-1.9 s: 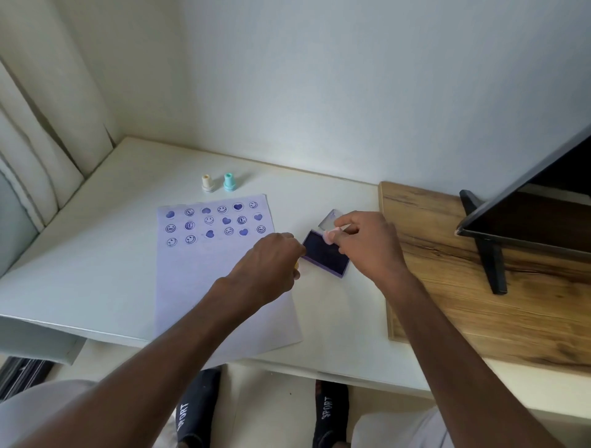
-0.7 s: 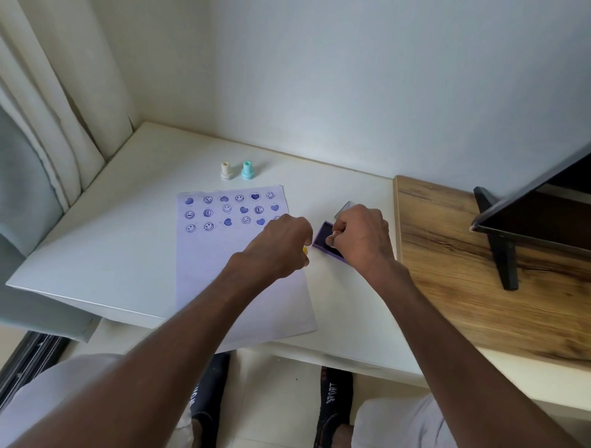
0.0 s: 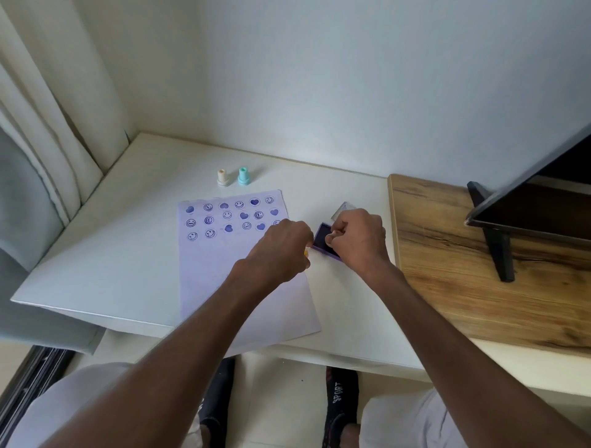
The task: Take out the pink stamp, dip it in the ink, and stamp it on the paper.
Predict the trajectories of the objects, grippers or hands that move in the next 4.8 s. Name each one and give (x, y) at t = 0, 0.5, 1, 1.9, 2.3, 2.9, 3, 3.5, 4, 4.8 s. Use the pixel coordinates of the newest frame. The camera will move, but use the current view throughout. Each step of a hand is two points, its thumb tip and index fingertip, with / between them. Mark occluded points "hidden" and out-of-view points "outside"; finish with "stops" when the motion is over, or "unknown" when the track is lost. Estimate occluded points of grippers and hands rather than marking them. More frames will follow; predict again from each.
pink stamp: hidden hidden (302, 183) (191, 239) (184, 248) (178, 249) (179, 250) (179, 246) (182, 245) (292, 195)
left hand: (301, 258)/(308, 241) (300, 257)/(310, 240) (199, 250)/(209, 229) (155, 239)/(155, 234) (169, 247)/(158, 236) (168, 250)/(160, 234) (168, 250)/(160, 234) (166, 252)/(160, 236) (164, 251)/(159, 238) (249, 192)/(237, 192)
right hand: (335, 236)/(335, 228) (332, 240)/(333, 232) (301, 187)/(285, 184) (190, 237)/(198, 226) (187, 245)/(189, 243) (180, 247)/(180, 247) (180, 246)/(181, 246) (183, 246)/(186, 250) (184, 246)/(184, 248) (286, 201)/(277, 199)

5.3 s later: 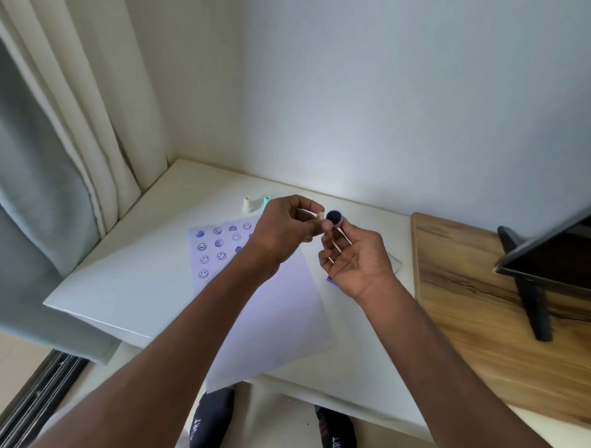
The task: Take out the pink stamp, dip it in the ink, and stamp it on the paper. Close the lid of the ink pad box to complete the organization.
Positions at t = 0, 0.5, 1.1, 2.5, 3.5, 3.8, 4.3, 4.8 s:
pink stamp: (334, 219) (304, 226) (291, 235) (292, 202) stops
yellow stamp cap: (320, 216) (296, 221) (286, 230) hidden hidden hidden hidden hidden
purple ink pad: (332, 280) (332, 280) (332, 280) (332, 280) (365, 281) (360, 281) (345, 279) (345, 279)
clear ink pad lid: (393, 263) (393, 263) (393, 263) (393, 263) (368, 255) (368, 253) (380, 240) (380, 249)
stamped sheet of paper: (270, 297) (270, 297) (270, 297) (262, 298) (273, 313) stops
left hand: (328, 227)/(319, 217) (306, 226)/(295, 224) (301, 237)/(284, 228) (295, 268)/(299, 243) (348, 294)/(350, 253) (341, 292)/(342, 256) (339, 269)/(330, 237) (329, 271)/(326, 241)
right hand: (331, 225)/(326, 220) (308, 222)/(309, 222) (295, 242)/(291, 238) (336, 218)/(332, 210) (390, 266)/(381, 250) (372, 262)/(381, 242) (384, 239)/(383, 229) (383, 226)/(356, 237)

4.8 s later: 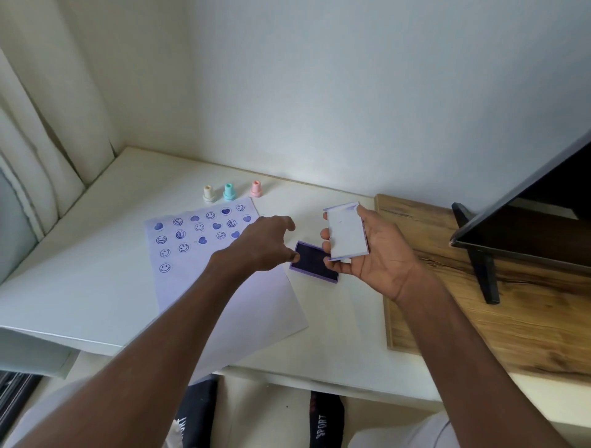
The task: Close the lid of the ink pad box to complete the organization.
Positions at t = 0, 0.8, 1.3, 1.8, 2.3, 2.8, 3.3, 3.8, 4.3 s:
purple ink pad: (315, 262) (315, 262) (305, 270) (309, 272) (309, 269) (312, 270) (317, 271) (320, 269) (323, 258)
clear ink pad lid: (346, 231) (309, 255) (305, 256) (312, 258) (313, 256) (315, 258) (320, 258) (323, 258) (329, 248)
left hand: (298, 256)/(293, 227) (288, 271)/(294, 234) (300, 272)/(300, 234) (296, 271)/(295, 241) (301, 265)/(294, 244) (289, 261)/(300, 235) (291, 267)/(301, 237) (294, 261)/(301, 235) (297, 264)/(298, 225)
right hand: (348, 208)/(322, 221) (300, 275)/(308, 241) (301, 278)/(308, 241) (315, 276)/(321, 242) (313, 268)/(318, 239) (315, 271)/(315, 241) (322, 274)/(320, 245) (331, 267)/(328, 244) (325, 261)/(325, 239)

